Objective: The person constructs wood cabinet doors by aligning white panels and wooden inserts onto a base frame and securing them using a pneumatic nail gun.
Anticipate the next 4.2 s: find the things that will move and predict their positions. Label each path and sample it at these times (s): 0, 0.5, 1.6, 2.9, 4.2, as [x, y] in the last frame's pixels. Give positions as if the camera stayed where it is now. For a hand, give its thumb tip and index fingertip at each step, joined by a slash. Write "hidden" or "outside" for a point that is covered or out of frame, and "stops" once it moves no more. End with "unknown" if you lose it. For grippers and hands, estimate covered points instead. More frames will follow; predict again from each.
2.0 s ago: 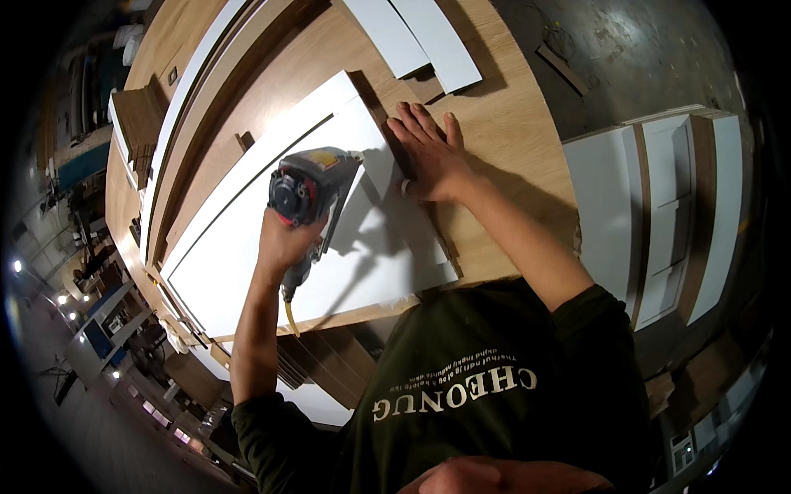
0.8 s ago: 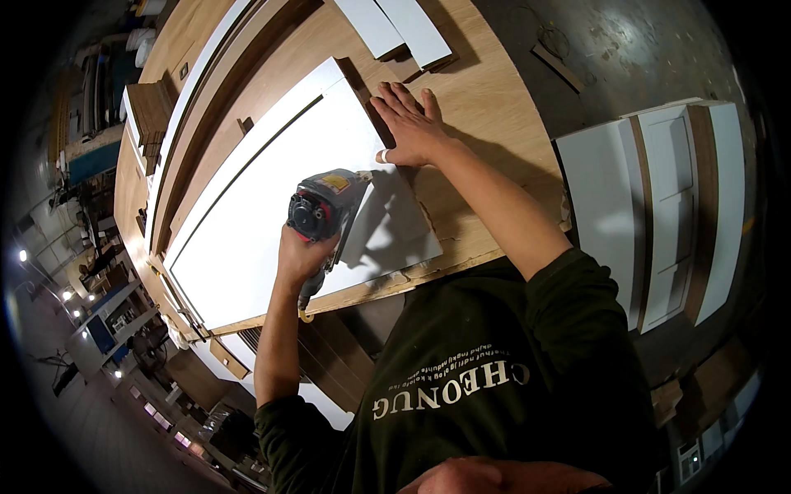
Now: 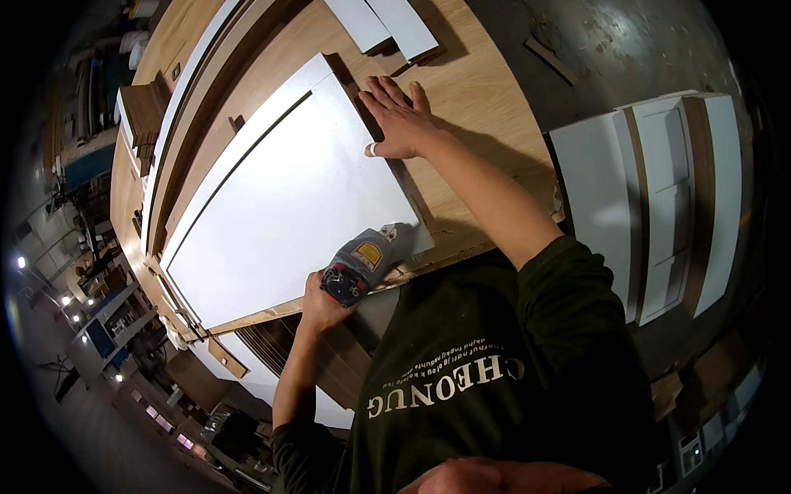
gray pneumatic nail gun: [360, 264] [361, 266] [329, 350] [206, 321] [197, 308]
left hand: [355, 295]/[345, 272] [364, 293]/[353, 278] [351, 346]/[343, 339] [222, 313]/[213, 311] [188, 248]/[176, 244]

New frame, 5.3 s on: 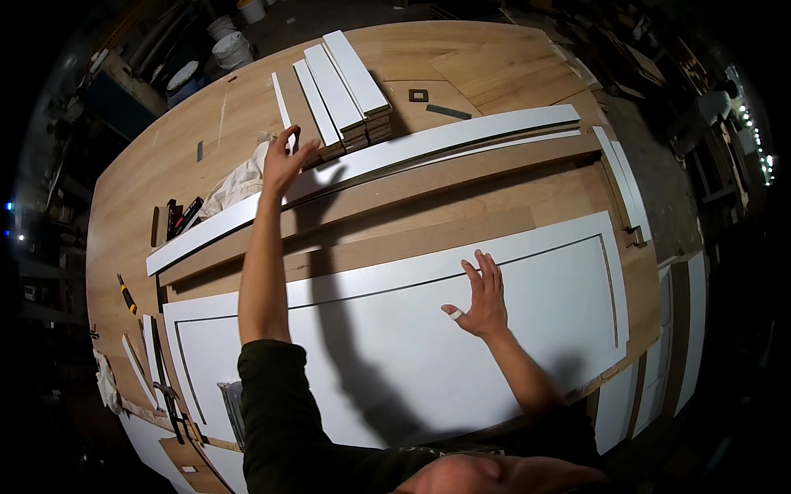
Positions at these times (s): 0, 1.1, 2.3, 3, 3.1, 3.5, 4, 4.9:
short white trim strip: hidden [342, 248] [480, 346] [420, 346] [433, 340] [416, 367] stops
short white trim strip: hidden [322, 237] [316, 369] [318, 375] stops
wooden spacer board with white handle: [192, 469] [192, 469] [192, 469] [192, 469] [194, 452] [193, 454] [152, 438] [530, 347]
left hand: [316, 145]/[295, 129] [350, 307]/[324, 272] [325, 386]/[307, 367] [247, 485]/[245, 485] [245, 475]/[245, 473] [226, 469]/[229, 469] outside/[222, 491] [473, 406]/[483, 373]
right hand: [445, 304]/[468, 262] [451, 286]/[472, 257] [467, 357]/[486, 325] [414, 341]/[424, 313] [424, 337]/[437, 310] [393, 370]/[399, 349] [291, 479]/[282, 443] [546, 349]/[570, 325]

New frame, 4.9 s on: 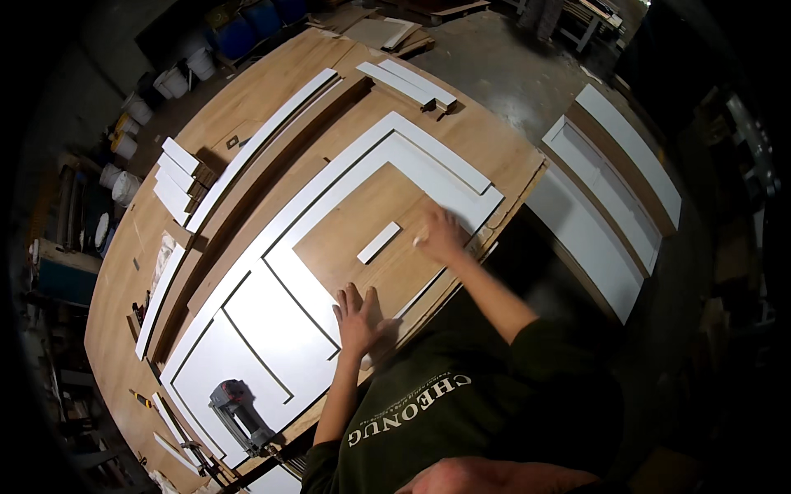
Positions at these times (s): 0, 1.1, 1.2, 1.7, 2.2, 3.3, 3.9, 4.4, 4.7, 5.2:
gray pneumatic nail gun: [241, 414] [241, 414] [241, 414] [241, 414] [241, 414] [241, 414] [221, 399] [253, 304] [264, 246] [273, 221]
short white trim strip: [304, 303] [313, 295] [319, 290] [339, 257] [336, 253] [338, 258] [332, 258] [335, 263] [331, 268] [330, 270]
wooden spacer board with white handle: [374, 242] [389, 203] stops
left hand: [387, 322]/[370, 289] [333, 306]/[300, 293] [340, 299]/[308, 287] [363, 262]/[333, 252] [360, 260]/[327, 251] [278, 337]/[253, 335] [234, 406]/[222, 407] [259, 327]/[257, 319] [273, 259]/[267, 261] [278, 237]/[275, 240]
right hand: [416, 240]/[423, 209] [399, 238]/[404, 206] [400, 237]/[405, 205] [398, 252]/[397, 220] [417, 285]/[410, 241] [351, 288]/[344, 249] [344, 282]/[333, 251] [400, 329]/[370, 303] [402, 336]/[371, 309] [388, 318]/[372, 312]

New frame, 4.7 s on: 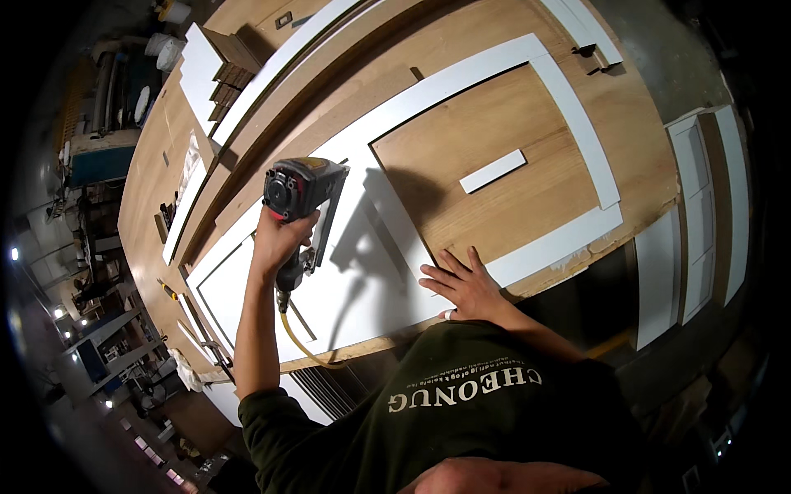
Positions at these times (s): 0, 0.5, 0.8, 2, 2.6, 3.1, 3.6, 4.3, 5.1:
gray pneumatic nail gun: [303, 204] [317, 171] [317, 173] [296, 189] [302, 185] [347, 254] [357, 259] [335, 273] [341, 310]
left hand: [315, 215]/[308, 212] [326, 184]/[321, 184] [326, 185]/[320, 184] [307, 203]/[302, 201] [315, 197]/[309, 198] [352, 278]/[345, 261] [362, 283]/[357, 262] [347, 294]/[339, 283] [357, 334]/[347, 318]
right hand: [446, 315]/[424, 280] [439, 297]/[424, 283] unknown

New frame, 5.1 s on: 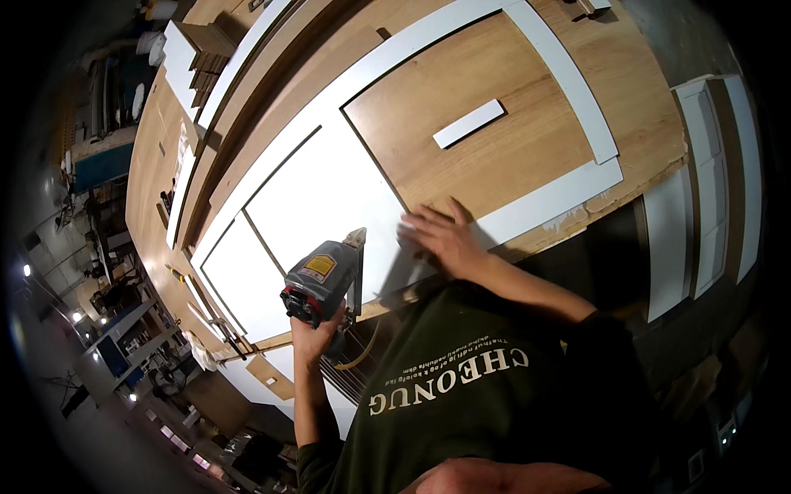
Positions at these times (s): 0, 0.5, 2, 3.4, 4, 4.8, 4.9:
gray pneumatic nail gun: [325, 280] [385, 286] [355, 316] [258, 319] [273, 302] stops
short white trim strip: [260, 253] [260, 253] [260, 253] [279, 261] [293, 246] [274, 265] [274, 265]
wooden spacer board with white handle: [271, 379] [271, 379] [271, 379] [271, 379] [271, 379] [294, 381] [291, 389]
left hand: [341, 303]/[332, 288] [391, 311]/[384, 294] [370, 334]/[363, 323] [270, 342]/[264, 338] [273, 334]/[268, 335] [299, 382]/[300, 383] [300, 390]/[299, 389]
right hand: [419, 250]/[399, 228] [399, 206]/[381, 159] [400, 204]/[379, 156] [297, 309]/[282, 272] [320, 267]/[300, 241] [271, 305]/[280, 298] [268, 304]/[276, 298]

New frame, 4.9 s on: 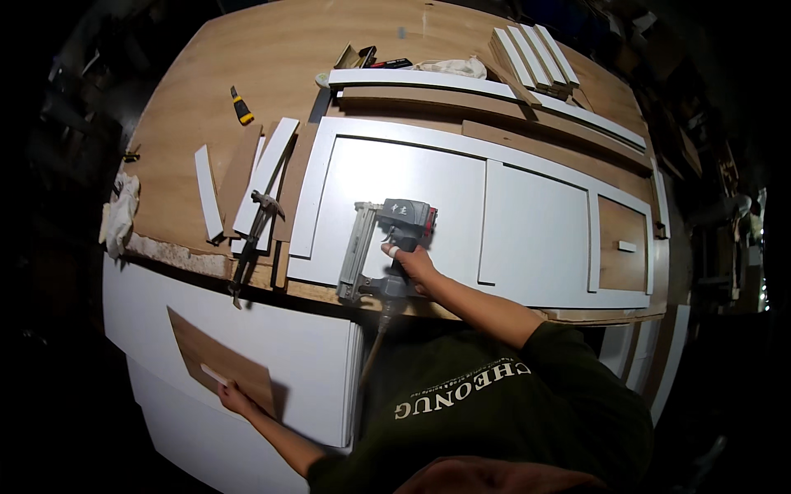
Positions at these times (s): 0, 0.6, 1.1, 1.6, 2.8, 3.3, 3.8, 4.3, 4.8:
gray pneumatic nail gun: [391, 245] [548, 264] [576, 296] [556, 279] [353, 335] [330, 313] [342, 323] [360, 284] [439, 173]
short white trim strip: [489, 222] [489, 222] [489, 222] [489, 222] [475, 216] stops
wooden spacer board with white handle: [219, 369] [365, 207] [403, 212] [397, 204] stops
left hand: [230, 378]/[223, 375] [332, 226]/[342, 206] [374, 214]/[387, 204] [367, 205]/[378, 195] [362, 364]/[352, 349] [349, 338]/[350, 334] [355, 347]/[348, 342] [370, 314]/[365, 295] [458, 183]/[448, 179]
right hand: [390, 246]/[395, 249] [546, 273]/[546, 269] [571, 303]/[576, 300] [556, 287]/[559, 284] [461, 241]/[476, 216] [458, 274]/[469, 237] [447, 279]/[447, 254] [467, 250]/[482, 219] [467, 286]/[480, 233]

